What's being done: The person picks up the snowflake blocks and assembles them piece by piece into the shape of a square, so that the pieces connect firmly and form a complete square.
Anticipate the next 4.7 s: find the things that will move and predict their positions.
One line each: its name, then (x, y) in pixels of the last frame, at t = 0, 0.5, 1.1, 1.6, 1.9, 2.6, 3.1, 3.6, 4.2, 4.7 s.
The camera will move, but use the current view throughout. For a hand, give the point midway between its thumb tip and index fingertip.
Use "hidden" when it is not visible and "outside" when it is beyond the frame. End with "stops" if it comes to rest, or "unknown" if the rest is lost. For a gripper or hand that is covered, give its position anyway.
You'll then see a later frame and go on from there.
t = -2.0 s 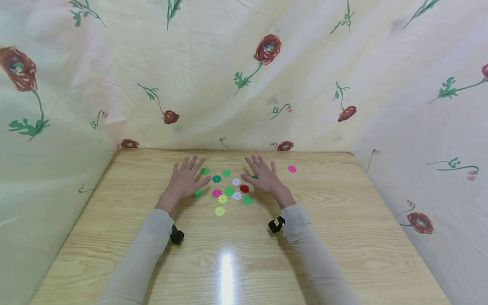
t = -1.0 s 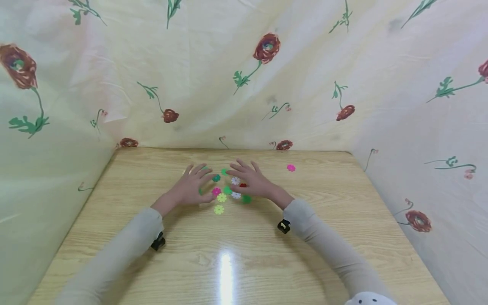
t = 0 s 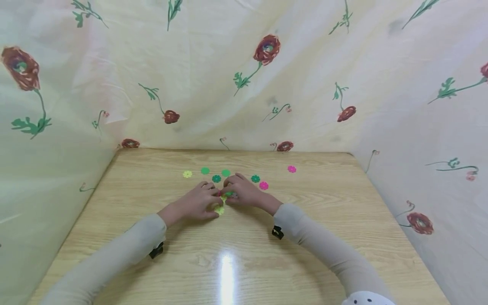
yellow snowflake block: (220, 210) (216, 211) (209, 209) (205, 195) (211, 182) (225, 171) stops
yellow snowflake block: (223, 198) (223, 198) (220, 200) (221, 198) (222, 194) (233, 167) stops
left hand: (229, 211) (224, 213) (216, 210) (213, 194) (219, 181) (231, 168) stops
right hand: (230, 199) (230, 199) (229, 199) (227, 199) (231, 191) (241, 169) (240, 170) (238, 170) (240, 170) (236, 170)

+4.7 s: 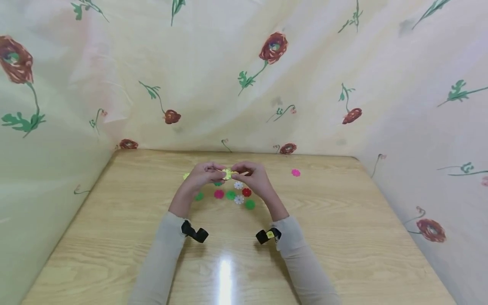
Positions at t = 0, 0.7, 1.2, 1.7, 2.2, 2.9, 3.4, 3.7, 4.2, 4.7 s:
light green snowflake block: (250, 204) (250, 204) (250, 204) (250, 202) (248, 197) (249, 170) (245, 171) stops
right hand: (239, 172) (256, 195) (257, 203) (258, 203) (256, 200) (253, 169) stops

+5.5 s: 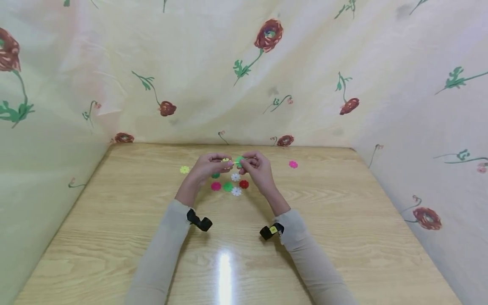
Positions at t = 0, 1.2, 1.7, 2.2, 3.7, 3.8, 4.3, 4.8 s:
yellow snowflake block: (226, 161) (214, 160) (216, 161) (216, 162) (219, 169) (219, 169) (220, 170) (217, 166)
yellow snowflake block: (233, 164) (223, 159) (225, 160) (225, 161) stops
red snowflake block: (244, 184) (244, 184) (243, 184) (244, 185) (243, 163) stops
left hand: (240, 161) (228, 159) (229, 160) (230, 161) (232, 165) (232, 164) (232, 164) (238, 165)
right hand: (249, 159) (251, 182) (251, 186) (252, 187) (252, 164) (252, 164) stops

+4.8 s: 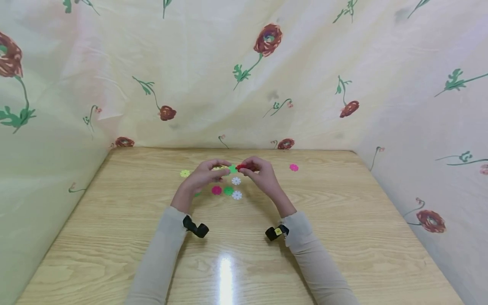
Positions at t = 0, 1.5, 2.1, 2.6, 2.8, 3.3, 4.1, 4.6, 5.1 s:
light green snowflake block: (233, 169) (230, 171) (230, 172) (229, 170) (229, 170) (231, 169) (222, 164) stops
red snowflake block: (240, 167) (238, 167) (238, 169) (238, 168) (238, 167) (239, 167) (230, 162) stops
right hand: (248, 168) (245, 168) (244, 170) (244, 168) (244, 167) (245, 167) (241, 172) (242, 190) (242, 193)

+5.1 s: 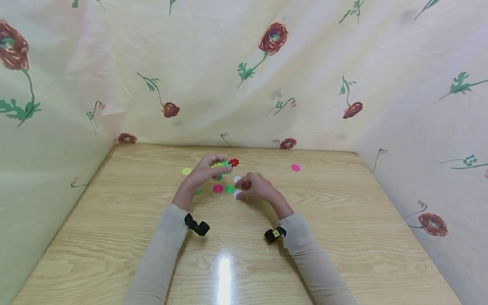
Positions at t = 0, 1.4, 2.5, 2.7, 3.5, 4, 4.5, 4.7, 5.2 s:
white snowflake block: (237, 194) (238, 190) (248, 164) stops
right hand: (243, 192) (245, 188) (253, 163) (254, 161) stops

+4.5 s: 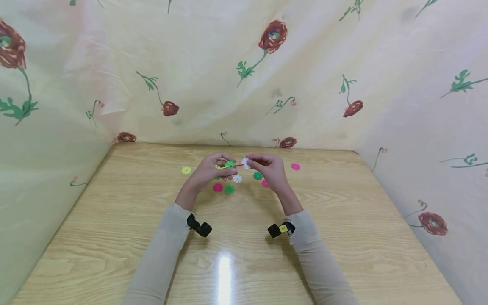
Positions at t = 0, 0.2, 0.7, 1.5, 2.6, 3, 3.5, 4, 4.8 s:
yellow snowflake block: (217, 167) (216, 167) hidden hidden hidden (208, 178) (207, 176) (216, 178) (222, 182)
yellow snowflake block: (223, 167) (222, 168) hidden hidden hidden (213, 171) (212, 169) (220, 171) (224, 175)
light green snowflake block: (230, 164) (229, 165) (229, 163) (219, 159) (218, 159) (218, 166) (216, 163) (223, 166) (226, 168)
red snowflake block: (239, 165) (237, 165) (238, 162) (227, 158) (227, 157) (223, 156) hidden hidden hidden
white snowflake block: (246, 163) (243, 162) (245, 161) (234, 156) (233, 155) (225, 150) (222, 148) (226, 149) (230, 153)
pink snowflake block: (265, 183) (265, 183) (265, 183) (265, 183) (265, 183) (263, 182) (249, 164) (240, 152) (240, 154)
left hand: (243, 167) (244, 167) (244, 164) (234, 160) (232, 159) (230, 157) (229, 149) (234, 151) (239, 156)
right hand: (255, 159) (253, 159) (254, 156) (271, 178) (272, 185) (270, 182) (258, 165) (248, 153) (248, 155)

